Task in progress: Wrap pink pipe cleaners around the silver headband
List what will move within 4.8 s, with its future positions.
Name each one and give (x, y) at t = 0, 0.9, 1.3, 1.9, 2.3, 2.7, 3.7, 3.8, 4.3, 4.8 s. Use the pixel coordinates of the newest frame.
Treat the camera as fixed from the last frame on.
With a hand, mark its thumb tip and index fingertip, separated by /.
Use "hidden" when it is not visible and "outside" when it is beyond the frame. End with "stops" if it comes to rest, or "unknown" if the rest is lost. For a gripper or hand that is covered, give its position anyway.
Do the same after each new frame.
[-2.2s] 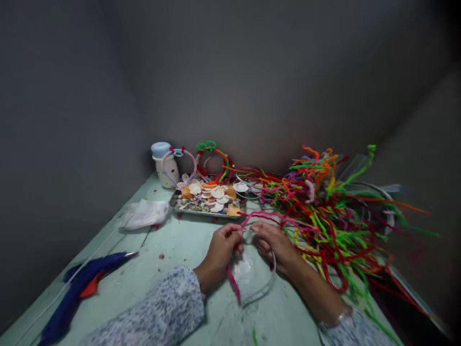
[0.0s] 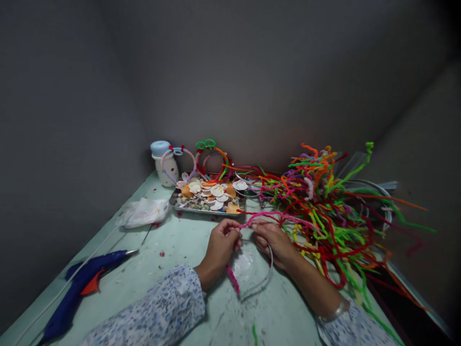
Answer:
pink pipe cleaner: (254, 217) (255, 220) (254, 222) (258, 228) (259, 232) (259, 232) (259, 232) stops

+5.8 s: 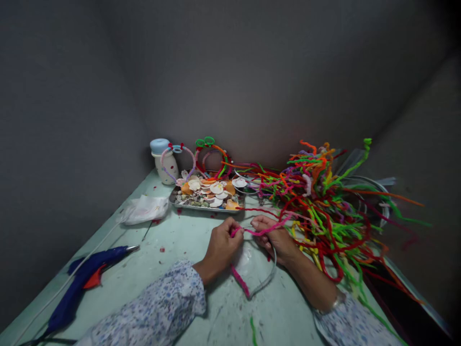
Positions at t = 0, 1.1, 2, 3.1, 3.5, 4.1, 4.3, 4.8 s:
silver headband: (274, 250) (275, 250) (274, 242) (264, 235) (265, 235) (268, 236) (271, 238) (272, 239)
pink pipe cleaner: (258, 234) (257, 234) (260, 230) (245, 268) (260, 247) (251, 244) (272, 232) (267, 217)
left hand: (241, 230)/(240, 235) (243, 230)/(242, 232) (247, 227)/(245, 232) (240, 220)/(236, 225) (239, 220)/(236, 225) (241, 220)/(237, 226) (243, 222)/(239, 227) (246, 225)/(242, 230)
right hand: (253, 223)/(255, 226) (254, 223)/(257, 226) (255, 231)/(251, 228) (244, 240)/(240, 242) (248, 230)/(250, 228) (257, 221)/(251, 220) (262, 216)/(253, 219) (261, 216)/(253, 219)

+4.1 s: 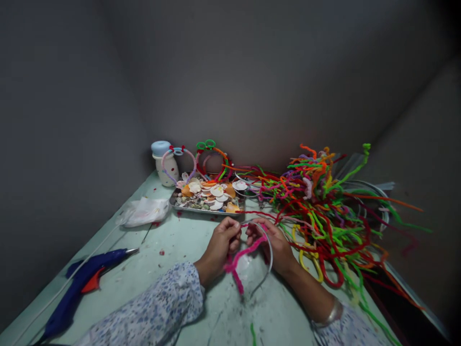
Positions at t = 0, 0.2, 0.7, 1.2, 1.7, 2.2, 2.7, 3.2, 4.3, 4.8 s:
pink pipe cleaner: (252, 248) (272, 236) (268, 220) (265, 222) (265, 225) (270, 232) (273, 231) (270, 225) stops
left hand: (242, 224)/(238, 229) (244, 225)/(240, 231) (247, 228)/(242, 234) (248, 229)/(243, 234) (248, 229)/(241, 234) (246, 227)/(242, 233) (243, 223)/(240, 229) (245, 228)/(241, 230) (240, 228)/(243, 229) (242, 234)/(245, 233)
right hand: (258, 225)/(252, 223) (262, 220)/(254, 222) (262, 219)/(254, 222) (266, 215)/(254, 220) (266, 213)/(252, 222) (254, 228)/(251, 226) (258, 222)/(249, 224) (257, 226)/(252, 222) (254, 224)/(254, 234) (253, 228)/(254, 233)

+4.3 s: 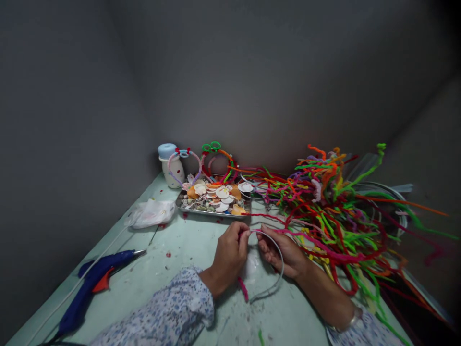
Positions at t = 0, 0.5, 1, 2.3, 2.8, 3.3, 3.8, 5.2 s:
silver headband: (277, 246) (278, 248) (277, 249) (277, 250) (277, 251) (277, 251) (277, 251) (279, 259)
pink pipe cleaner: (277, 232) (277, 231) (276, 228) (275, 227) (276, 227) (274, 226) (274, 226) (266, 218)
left hand: (247, 231)/(249, 232) (249, 237)/(252, 236) (248, 239)/(251, 239) (250, 240)/(253, 242) (249, 240)/(253, 244) (249, 236)/(249, 232) (251, 233)/(249, 242) (247, 228)/(249, 234)

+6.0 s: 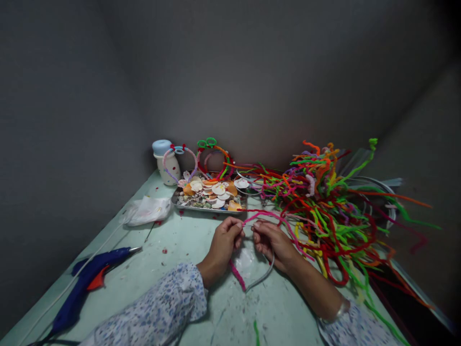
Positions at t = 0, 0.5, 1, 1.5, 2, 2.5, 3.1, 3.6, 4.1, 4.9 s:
pink pipe cleaner: (262, 213) (261, 221) (261, 213) (260, 221) (260, 220) (260, 220) (260, 222) stops

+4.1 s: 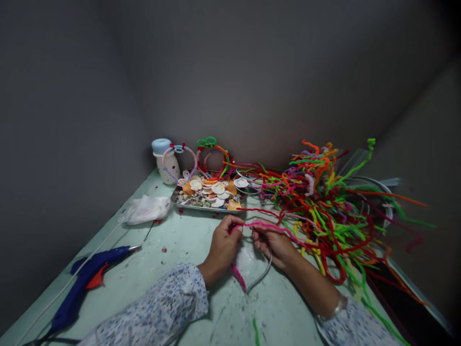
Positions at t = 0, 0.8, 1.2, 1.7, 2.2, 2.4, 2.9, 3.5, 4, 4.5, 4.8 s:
pink pipe cleaner: (261, 225) (260, 223) (261, 223) (261, 226) (261, 231) (261, 233) (261, 231) (261, 234) stops
left hand: (242, 229)/(244, 225) (242, 220)/(243, 228) (244, 220)/(242, 227) (244, 223)/(242, 233) (245, 223)/(240, 233) (245, 223)/(240, 233) (243, 221)/(241, 233) stops

